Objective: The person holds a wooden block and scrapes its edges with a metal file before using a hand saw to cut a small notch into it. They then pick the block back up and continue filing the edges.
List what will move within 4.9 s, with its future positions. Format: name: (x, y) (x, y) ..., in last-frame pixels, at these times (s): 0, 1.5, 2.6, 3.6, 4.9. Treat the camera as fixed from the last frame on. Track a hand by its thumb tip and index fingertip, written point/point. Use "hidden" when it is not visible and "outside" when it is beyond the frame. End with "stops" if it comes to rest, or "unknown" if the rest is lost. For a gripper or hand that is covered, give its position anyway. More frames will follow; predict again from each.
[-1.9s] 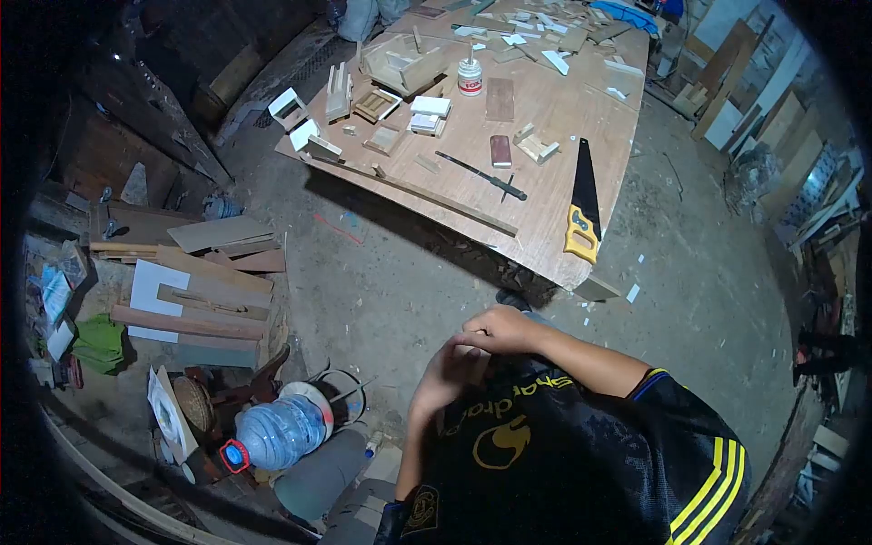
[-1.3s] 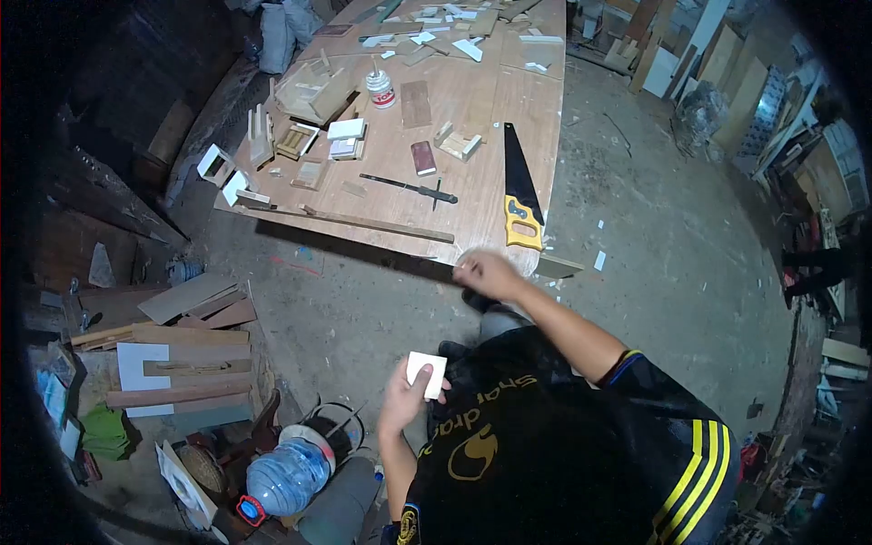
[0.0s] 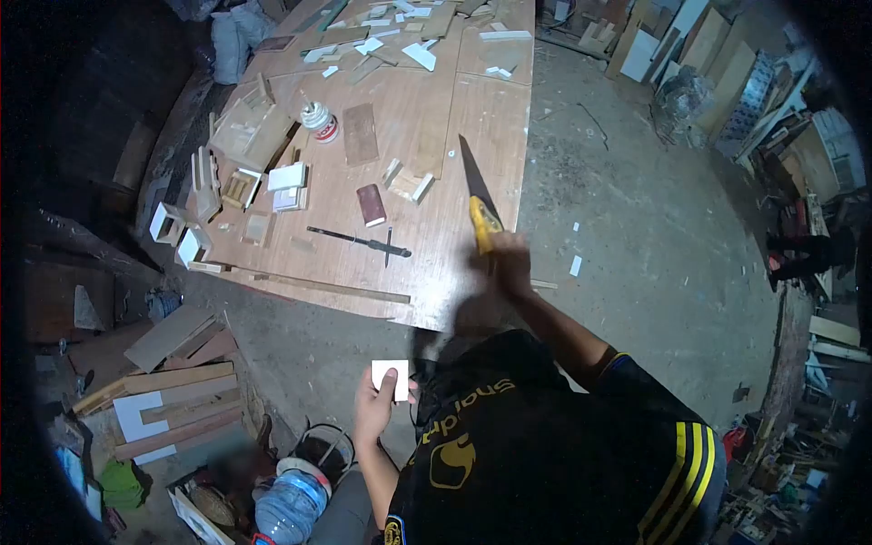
small pale wooden block: (390, 379) (376, 333) (371, 325) (367, 318) (375, 328)
hand saw with yellow handle: (480, 202) (462, 226) stops
left hand: (392, 368)/(399, 369) (375, 321)/(383, 323) (367, 315)/(377, 317) (365, 308)/(372, 307) (373, 320)/(377, 318)
right hand: (491, 251)/(491, 239) (419, 149)/(412, 141) (431, 94)/(393, 87) (357, 154)/(341, 143) (381, 142)/(357, 133)

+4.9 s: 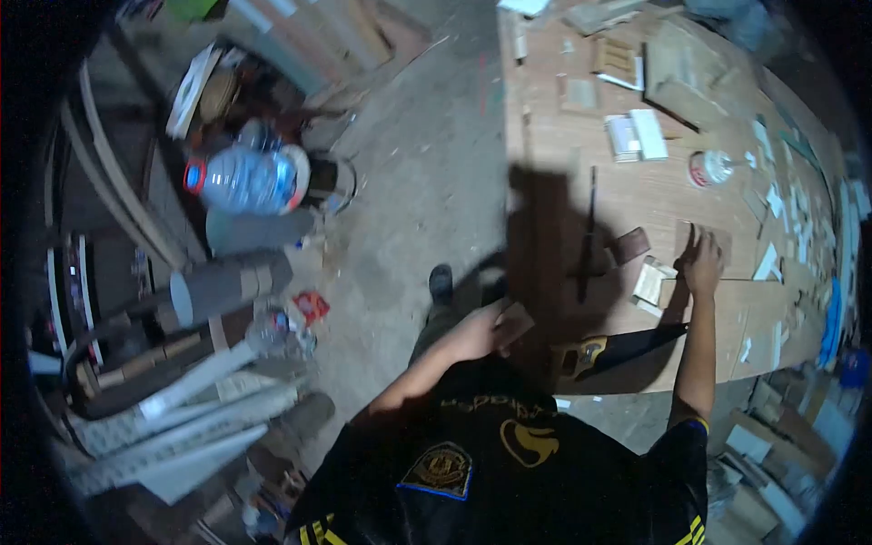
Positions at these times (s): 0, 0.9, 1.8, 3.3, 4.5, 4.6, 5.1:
small pale wooden block: (512, 323) (478, 387) hidden (315, 395) (419, 346) (424, 327) (454, 225)
left hand: (522, 323)/(523, 320) (470, 392)/(476, 384) (320, 401)/(327, 394) (315, 390)/(326, 385) (435, 338)/(425, 337) (443, 318)/(432, 320) (482, 210)/(468, 225)
right hand: (694, 253)/(704, 226) (494, 378)/(491, 371) (327, 412)/(327, 407) (312, 406)/(315, 401) (424, 350)/(436, 350) (431, 331)/(443, 333) (468, 229)/(476, 231)

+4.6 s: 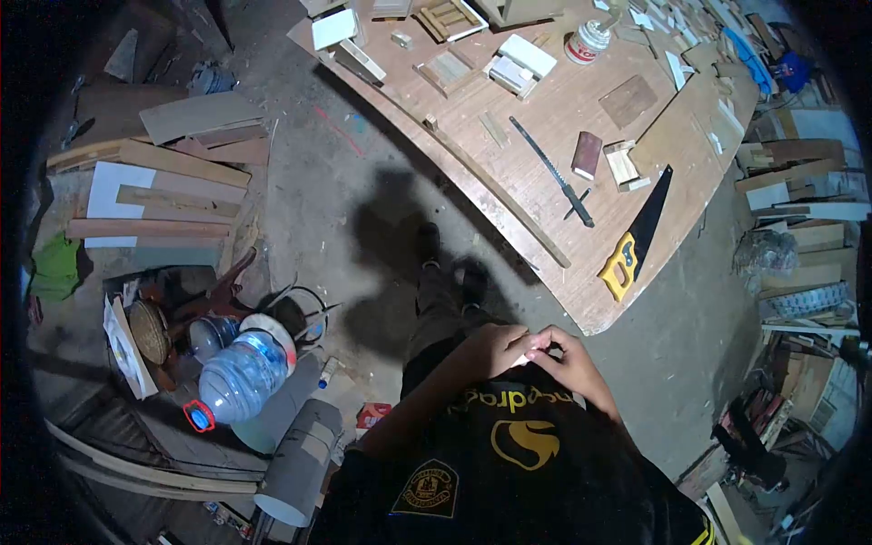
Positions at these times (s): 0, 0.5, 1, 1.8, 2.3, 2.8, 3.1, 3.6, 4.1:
small pale wooden block: (522, 358) (481, 266) (525, 231) (477, 165) (415, 138) (371, 107) (369, 95) hidden hidden
left hand: (533, 339)/(522, 347) (494, 233)/(489, 254) (559, 206)/(538, 228) (469, 146)/(464, 172) (425, 106)/(425, 137) (379, 82)/(377, 105) (379, 73)/(374, 94) (386, 74)/(383, 97) (386, 78)/(387, 99)
right hand: (529, 355)/(537, 348) (495, 258)/(500, 253) (536, 234)/(540, 235) (500, 172)/(497, 165) (511, 91)/(534, 93) (495, 59)/(553, 73) (490, 59)/(550, 69) (495, 52)/(551, 52) (500, 44)/(539, 31)

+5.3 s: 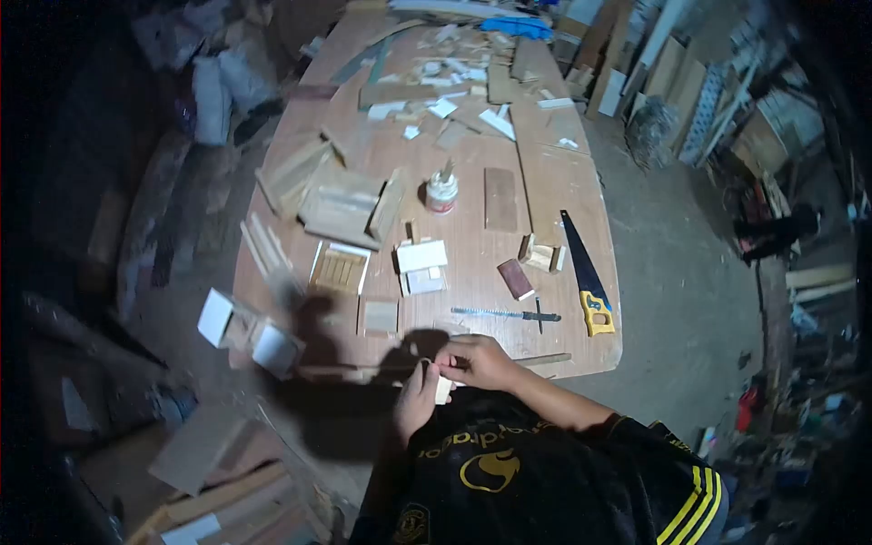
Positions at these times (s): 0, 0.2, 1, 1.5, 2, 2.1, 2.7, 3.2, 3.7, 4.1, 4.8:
small pale wooden block: (443, 388) (470, 381) hidden hidden hidden hidden hidden hidden (547, 348) (525, 349) (588, 342)
thin dark metal file blade: (507, 313) (507, 313) (507, 313) (507, 313) (507, 313) (507, 313) (507, 313) (507, 313) (507, 313) (499, 314) (595, 292)
left hand: (431, 366)/(441, 370) (468, 355)/(470, 355) (514, 346)/(511, 351) (523, 350)/(518, 352) (527, 334)/(523, 336) (528, 333)/(519, 333) (528, 333)/(524, 337) (560, 321)/(556, 319) (543, 330)/(545, 344) (526, 341)/(523, 340) (594, 335)/(590, 330)
right hand: (442, 371)/(444, 362) (469, 362)/(477, 351) (517, 343)/(519, 332) (533, 344)/(528, 329) (550, 341)/(546, 326) (545, 342)/(539, 327) (552, 336)/(549, 326) (563, 331)/(560, 325) (547, 322)/(545, 310) (538, 323)/(537, 305) (631, 324)/(624, 313)

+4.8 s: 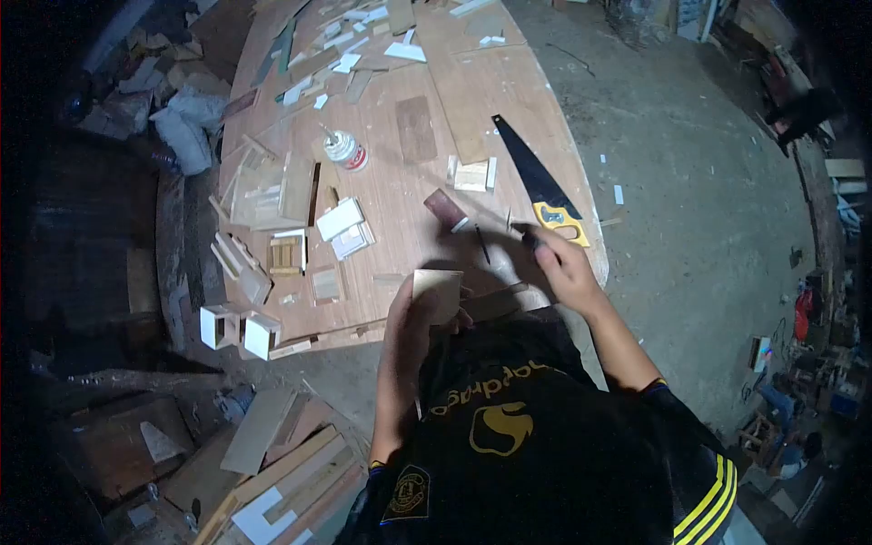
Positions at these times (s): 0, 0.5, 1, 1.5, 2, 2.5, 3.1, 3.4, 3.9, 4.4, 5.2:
small pale wooden block: (436, 294) (413, 320) (368, 343) (370, 351) (381, 334) (385, 347) (385, 343) (378, 337) (389, 342) (378, 341) (368, 334)
thin dark metal file blade: (488, 214) (350, 387) (284, 419) (298, 411) (292, 434) (314, 418) (320, 403) (337, 368) (314, 411) (303, 393) (361, 313)
left hand: (432, 287)/(450, 276) (413, 323)/(420, 314) (378, 343)/(381, 336) (392, 354)/(386, 342) (391, 347)/(395, 336) (401, 349)/(407, 348) (396, 337)/(404, 341) (387, 334)/(394, 341) (382, 349)/(409, 328) (372, 332)/(398, 342) (348, 322)/(377, 322)
right hand: (534, 252)/(530, 236) (506, 340)/(496, 315) (452, 364)/(439, 343) (457, 368)/(447, 348) (455, 370)/(453, 340) (460, 366)/(457, 347) (454, 360)/(461, 344) (486, 335)/(491, 322) (463, 360)/(464, 342) (446, 355)/(453, 339) (489, 325)/(477, 319)

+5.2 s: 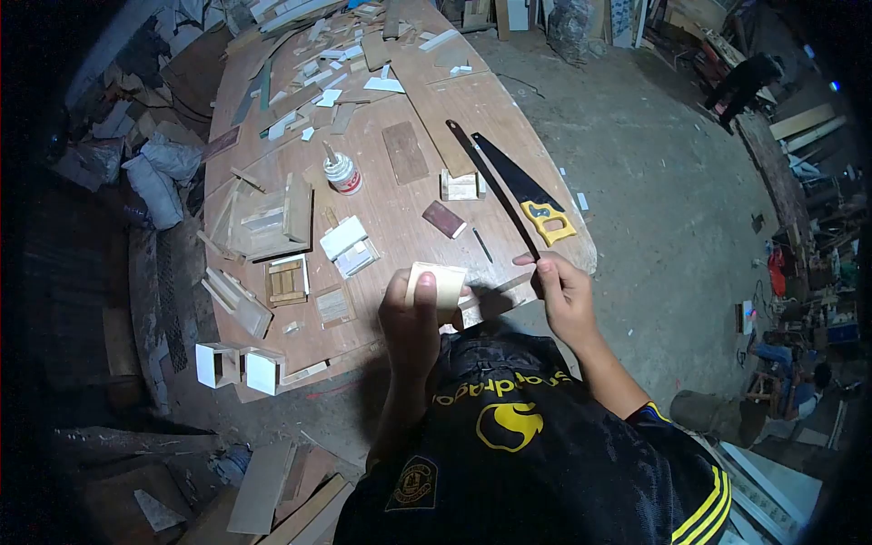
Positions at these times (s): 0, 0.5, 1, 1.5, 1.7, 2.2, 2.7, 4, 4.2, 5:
small pale wooden block: (436, 286) (466, 298) (478, 298) (526, 275) (560, 279) (605, 281) (609, 281) (603, 283) (611, 292) (598, 310)
thin dark metal file blade: (496, 188) (448, 250) (461, 272) (501, 273) (529, 266) (578, 271) (597, 271) (611, 223) (588, 242) (577, 242)
left hand: (421, 269)/(438, 279) (462, 289)/(472, 286) (473, 291)/(489, 269) (527, 270)/(522, 252) (555, 274)/(553, 247) (611, 274)/(593, 244) (614, 272)/(603, 277) (580, 269)/(596, 268) (586, 276)/(603, 274) (601, 303)/(602, 286)
right hand: (540, 264)/(524, 267) (528, 292)/(504, 264) (541, 290)/(515, 266) (569, 289)/(570, 265) (585, 294)/(593, 273) (623, 290)/(625, 279) (631, 292)/(641, 278) (641, 263)/(636, 253) (624, 274)/(628, 262) (614, 282)/(610, 268)

